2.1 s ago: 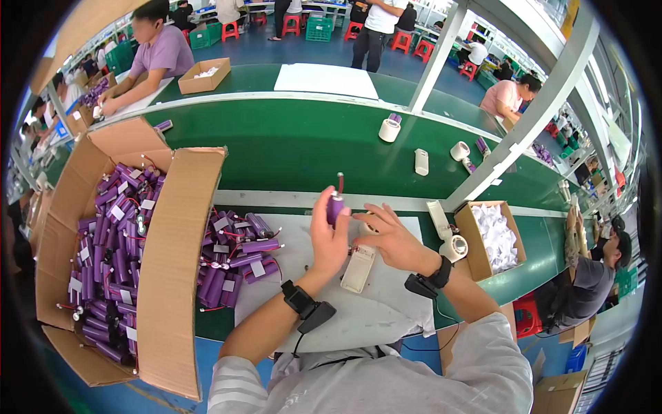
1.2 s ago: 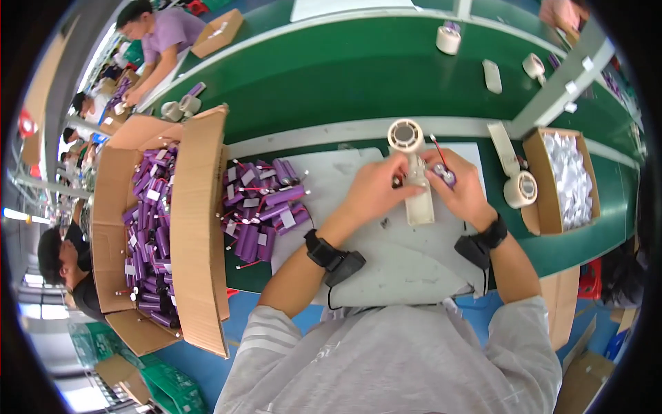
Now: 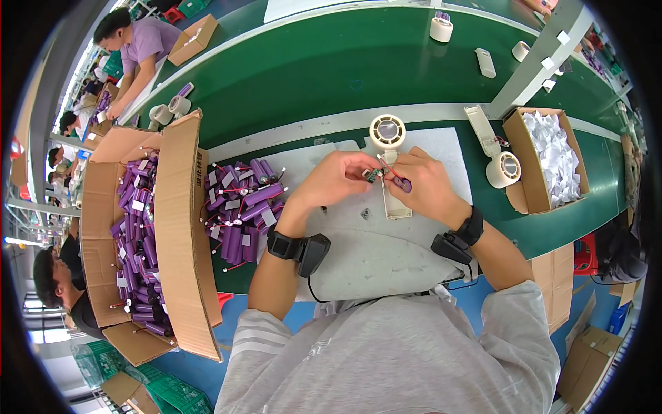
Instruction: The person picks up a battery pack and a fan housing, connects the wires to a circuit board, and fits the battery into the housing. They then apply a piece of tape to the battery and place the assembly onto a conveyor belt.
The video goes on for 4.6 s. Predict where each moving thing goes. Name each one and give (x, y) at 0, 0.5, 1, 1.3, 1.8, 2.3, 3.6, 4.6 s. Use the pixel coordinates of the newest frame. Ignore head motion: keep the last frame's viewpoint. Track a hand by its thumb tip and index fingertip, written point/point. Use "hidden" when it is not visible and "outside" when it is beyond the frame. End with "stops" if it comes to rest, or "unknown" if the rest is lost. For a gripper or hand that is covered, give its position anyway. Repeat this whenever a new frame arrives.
purple battery pack with wires: (401, 183) (410, 182) (416, 173) (413, 174) (412, 173) (416, 176) (417, 168) (422, 165)
left hand: (372, 187)/(380, 172) (370, 173)/(376, 171) (378, 176)/(381, 167) (375, 177)/(383, 158) (377, 175)/(379, 156) (380, 175)/(384, 155) (382, 171)/(388, 156) (389, 178)/(395, 155)
right hand: (388, 183)/(394, 178) (394, 177)/(395, 175) (396, 170)/(392, 165) (394, 174)/(392, 172) (394, 173)/(395, 172) (398, 173)/(399, 171) (395, 167)/(393, 145) (401, 163)/(401, 147)

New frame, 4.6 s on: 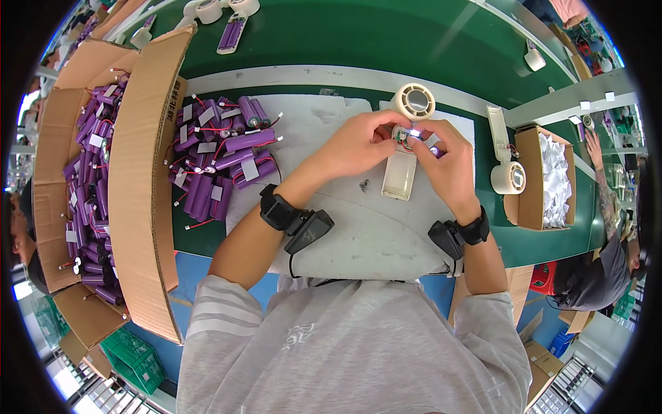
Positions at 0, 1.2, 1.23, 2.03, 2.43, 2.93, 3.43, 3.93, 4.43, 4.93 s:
cream handheld fan housing: (405, 142) (406, 145) (408, 144) (401, 134) (396, 135) (396, 130) (402, 126) (401, 124) (399, 121) (387, 121)
purple battery pack with wires: (435, 149) (433, 154) (434, 154) (437, 176) (427, 169) (405, 164) (406, 149) (403, 145) (401, 140) (380, 132)
left hand: (395, 152)/(407, 130) (394, 144)/(408, 130) (392, 144)/(407, 132) (388, 142)/(402, 128) (392, 144)/(406, 128) (391, 143)/(404, 129) (389, 139)/(407, 129) (390, 140)/(403, 129) (392, 148)/(404, 129) (395, 165)/(407, 130)
right hand: (414, 141)/(418, 124) (410, 142)/(415, 134) (410, 142)/(416, 137) (432, 172)/(411, 135) (442, 202)/(414, 138) (414, 202)/(408, 148) (401, 194)/(403, 158) (401, 193)/(400, 160) (403, 189)/(403, 160) (404, 190)/(411, 156)

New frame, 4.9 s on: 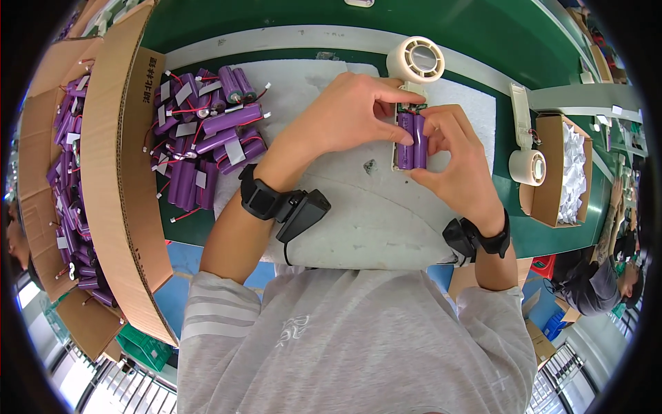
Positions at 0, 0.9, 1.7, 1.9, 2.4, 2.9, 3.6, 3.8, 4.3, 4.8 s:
cream handheld fan housing: (413, 106) (401, 102) outside stops
purple battery pack with wires: (411, 141) (390, 139) (379, 5) stops
cream handheld fan housing: (524, 138) (524, 138) (524, 138) (524, 138) (509, 114) (397, 125) (415, 107) (412, 111) (427, 115) (427, 113)
purple battery pack with wires: (232, 119) (232, 119) (232, 119) (232, 119) (232, 119) (232, 119) (236, 119) (237, 106) (470, 114) (440, 134)
left hand: (405, 141)/(421, 101) (403, 135)/(420, 100) (418, 99)/(423, 64) (416, 101)/(422, 72) (425, 85)/(426, 76) (432, 123)/(426, 102) (419, 112)/(425, 103) (423, 125)/(426, 106) (417, 127)/(416, 110) (400, 126)/(416, 117)
right hand: (414, 169)/(425, 132) (412, 169)/(417, 114) (480, 69)/(497, 39) (526, 98)/(543, 78) (506, 126)/(510, 93) (425, 148)/(403, 122) (264, 124)/(246, 93) (273, 116)/(266, 79) (444, 109)/(456, 107) (426, 132)/(434, 122)

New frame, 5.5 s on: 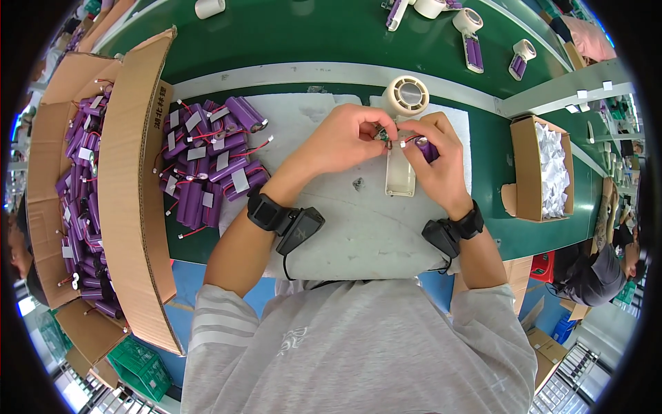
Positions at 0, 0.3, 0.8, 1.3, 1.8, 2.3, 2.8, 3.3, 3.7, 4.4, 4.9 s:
left hand: (388, 149)/(393, 140) (394, 145)/(389, 141) (394, 129)/(395, 133) (384, 145)/(396, 122) (382, 145)/(390, 121) (383, 145)/(393, 124) (386, 144)/(402, 119) (385, 139)/(393, 124) (385, 139)/(396, 125) (396, 153)/(405, 125) (396, 150)/(404, 124)
right hand: (405, 140)/(407, 125) (407, 138)/(405, 127) (400, 144)/(400, 135) (399, 148)/(397, 138) (398, 150)/(396, 141) (397, 151)/(395, 143) (399, 143)/(405, 122) (401, 142)/(408, 122) (401, 140)/(405, 116) (413, 145)/(413, 127) (411, 140)/(414, 125)

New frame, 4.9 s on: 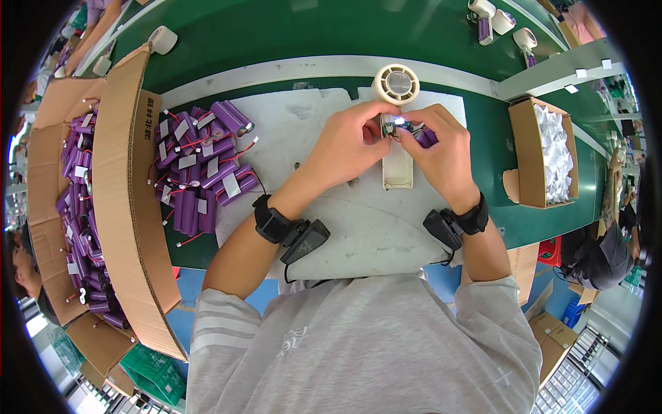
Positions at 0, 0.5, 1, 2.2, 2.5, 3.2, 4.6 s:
cream handheld fan housing: (397, 127) (399, 127) (384, 120) (379, 117) stops
purple battery pack with wires: (425, 136) (426, 135) (422, 146) (418, 135) (420, 136) (421, 135) (414, 159)
small white tape backing: hidden hidden hidden (438, 142) (431, 138) (466, 115) (476, 138)
left hand: (390, 143)/(396, 115) (385, 129)/(401, 122) (371, 125)/(393, 114) (370, 127)/(390, 112) (374, 127)/(394, 112) (377, 127)/(396, 111) (383, 127)/(391, 114)
right hand: (404, 131)/(406, 115) (403, 133)/(410, 119) (414, 155)/(406, 121) (428, 140)/(429, 134) (430, 142)/(431, 134) (479, 117)/(476, 112) (425, 195)/(403, 132)

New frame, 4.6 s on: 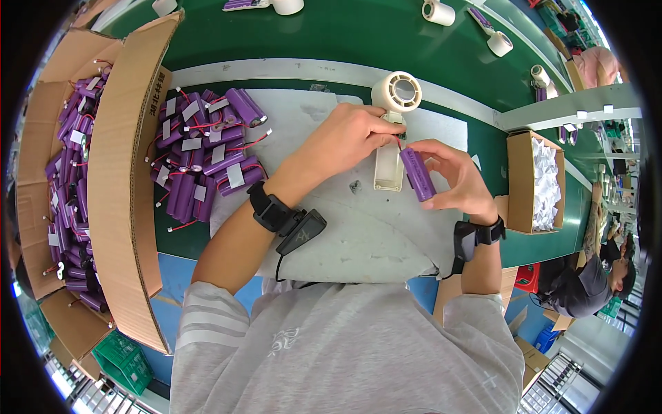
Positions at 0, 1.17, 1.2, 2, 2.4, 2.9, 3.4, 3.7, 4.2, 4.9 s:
cream handheld fan housing: (392, 131) (391, 131) (392, 131) (395, 130) (411, 81) (461, 22) stops
purple battery pack with wires: (418, 174) (390, 163) (390, 162) (393, 161) (408, 104) (460, 32) stops
cream handheld fan housing: (435, 9) (435, 9) (435, 9) (435, 9) (435, 9) (493, 36) (427, 123) (399, 176) (409, 183) (401, 170)
purple battery pack with wires: (223, 164) (223, 164) (223, 164) (223, 164) (223, 164) (223, 164) (223, 164) (223, 164) (228, 167) (235, 154)
left hand: (391, 139)/(400, 128) (385, 148)/(397, 129) (386, 150)/(397, 129) (385, 161)/(402, 129) (396, 135)/(399, 88) (397, 132)/(403, 107) (409, 110)/(396, 89) (419, 160)/(409, 142) (391, 169)/(401, 144) (406, 171)/(407, 156)
right hand: (423, 209)/(410, 147) (389, 189)/(398, 164) (388, 189)/(398, 164) (389, 189)/(394, 140) (405, 119)/(416, 83) (486, 36)/(504, 35) (464, 78)/(461, 55) (436, 99)/(433, 81) (278, 150)/(293, 136) (363, 55)/(338, 64)

